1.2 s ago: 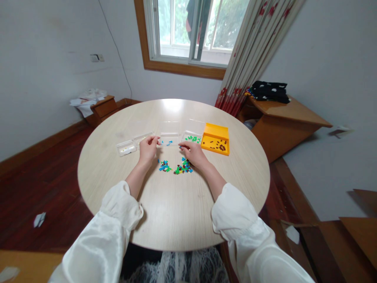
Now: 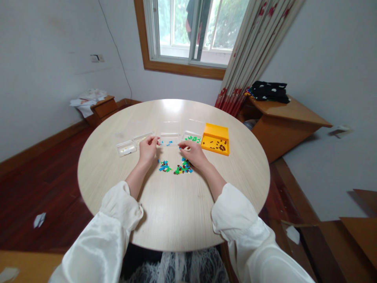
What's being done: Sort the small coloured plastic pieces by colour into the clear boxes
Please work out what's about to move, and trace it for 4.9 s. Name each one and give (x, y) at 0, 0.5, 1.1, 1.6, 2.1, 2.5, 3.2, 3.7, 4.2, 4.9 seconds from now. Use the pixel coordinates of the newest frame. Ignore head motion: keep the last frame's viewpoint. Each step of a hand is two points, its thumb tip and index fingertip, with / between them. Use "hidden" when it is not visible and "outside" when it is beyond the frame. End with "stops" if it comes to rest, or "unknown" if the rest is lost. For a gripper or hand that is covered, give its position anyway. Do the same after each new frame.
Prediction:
small blue plastic piece: (178, 145) (178, 145) (178, 145) (178, 146) (176, 148) (174, 149) (161, 139) hidden hidden hidden
small blue plastic piece: hidden hidden hidden hidden hidden hidden hidden hidden (169, 161) (175, 149)
left hand: (157, 138)/(160, 139) (157, 138)/(160, 140) (157, 138)/(160, 139) (165, 141)/(164, 143) (176, 149)/(175, 149) (178, 149)/(175, 152) (160, 141)/(161, 143) (162, 141)/(164, 141) (163, 141)/(164, 141) (177, 150)/(174, 153)
right hand: (182, 149)/(177, 147) (181, 149)/(177, 147) (181, 150)/(177, 147) (181, 148)/(177, 148) (177, 148)/(175, 150) (175, 148)/(174, 150) (175, 155)/(171, 155) (169, 163)/(163, 165) (170, 160)/(168, 162) (175, 150)/(175, 150)

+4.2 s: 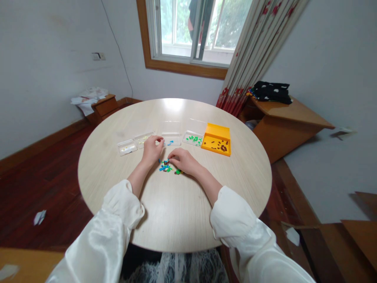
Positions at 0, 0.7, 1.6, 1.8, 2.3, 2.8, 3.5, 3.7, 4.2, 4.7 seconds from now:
small blue plastic piece: (168, 160) (175, 148) (174, 147) (173, 145) (163, 140) hidden hidden hidden hidden hidden
left hand: (163, 140)/(164, 141) (177, 150)/(174, 153) (176, 148)/(174, 148) (172, 146)/(171, 147) (162, 141)/(163, 142) (162, 141)/(164, 142) (163, 150)/(163, 152) (162, 150)/(164, 153) (161, 140)/(163, 140) (168, 143)/(169, 144)
right hand: (170, 160)/(167, 161) (175, 150)/(175, 150) (177, 149)/(174, 149) (178, 148)/(174, 148) (167, 161)/(161, 161) (168, 162)/(162, 165) (169, 162)/(167, 164) (170, 162)/(167, 162) (172, 161)/(168, 163) (175, 150)/(172, 151)

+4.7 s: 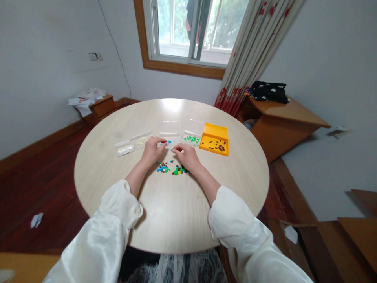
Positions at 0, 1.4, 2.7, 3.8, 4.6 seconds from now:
right hand: (173, 151)/(171, 152) (171, 154)/(169, 154) (175, 149)/(172, 149) (168, 163)/(166, 163) (187, 140)/(183, 139)

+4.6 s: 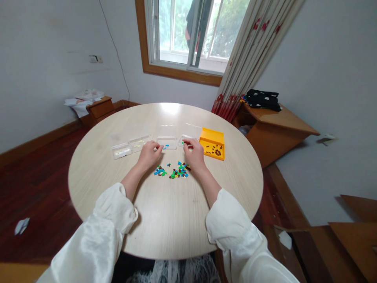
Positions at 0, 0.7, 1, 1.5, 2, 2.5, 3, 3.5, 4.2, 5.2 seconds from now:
small brown plastic piece: hidden hidden hidden (184, 163) (184, 164) (186, 149) (210, 136) hidden hidden hidden
small green plastic piece: hidden hidden hidden hidden hidden (170, 161) (166, 151) (167, 148) (169, 150) (193, 142)
left hand: (162, 146)/(161, 151) (166, 151)/(163, 157) (169, 154)/(166, 160) (168, 162)/(170, 164) (169, 166)/(170, 166) (170, 160)/(169, 162) (170, 148)/(167, 149) (168, 147)/(166, 147) (173, 150)/(169, 149) (169, 148)/(167, 146)
right hand: (185, 144)/(181, 143) (220, 136)/(216, 132) (217, 136)/(214, 132) (185, 165)/(183, 165) (183, 166)/(185, 167) (185, 146)/(186, 151) (212, 135)/(208, 138) (209, 139)/(206, 136) (171, 152)/(171, 152) (193, 142)/(193, 143)

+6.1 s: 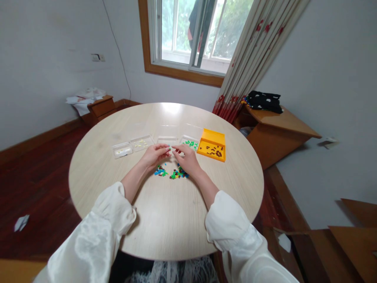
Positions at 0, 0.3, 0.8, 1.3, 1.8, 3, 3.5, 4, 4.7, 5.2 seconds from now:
small blue plastic piece: hidden hidden hidden (179, 163) (179, 164) (176, 156) (164, 145) hidden hidden hidden
left hand: (172, 149)/(169, 148) (174, 152)/(170, 151) (169, 147)/(168, 149) (167, 145)/(166, 146) (160, 142)/(160, 144) (177, 157)/(175, 157) (164, 147)/(165, 146) (160, 145)/(161, 144) stops
right hand: (174, 152)/(170, 149) (171, 153)/(169, 153) (185, 144)/(184, 146) (184, 150)/(181, 150) (182, 165)/(176, 165) (176, 154)/(176, 159) (178, 162)/(181, 163) (180, 164)/(180, 164) (180, 162)/(178, 162) (180, 159)/(177, 157)

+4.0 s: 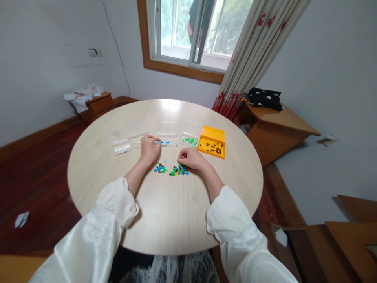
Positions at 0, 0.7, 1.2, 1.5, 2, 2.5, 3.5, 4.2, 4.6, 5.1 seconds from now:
small blue plastic piece: hidden (179, 159) (178, 152) (178, 148) (175, 149) (161, 140) hidden hidden hidden hidden
small green plastic piece: hidden hidden hidden hidden hidden hidden (187, 142) (193, 149) stops
left hand: (159, 143)/(161, 141) (159, 143)/(161, 143) (159, 142)/(162, 141) (169, 146)/(170, 147) (174, 149)/(174, 153) (160, 141)/(162, 141) (162, 143)/(164, 145) (163, 156)/(165, 159) (166, 161)/(165, 162) (163, 161)/(165, 162)
right hand: (180, 161)/(179, 161) (180, 159)/(178, 159) (180, 156)/(177, 155) (179, 151)/(176, 149) (177, 151)/(173, 150) (179, 157)/(177, 159) (187, 143)/(185, 143) (195, 141)/(193, 133) (193, 146)/(190, 146) (197, 150)/(192, 150)

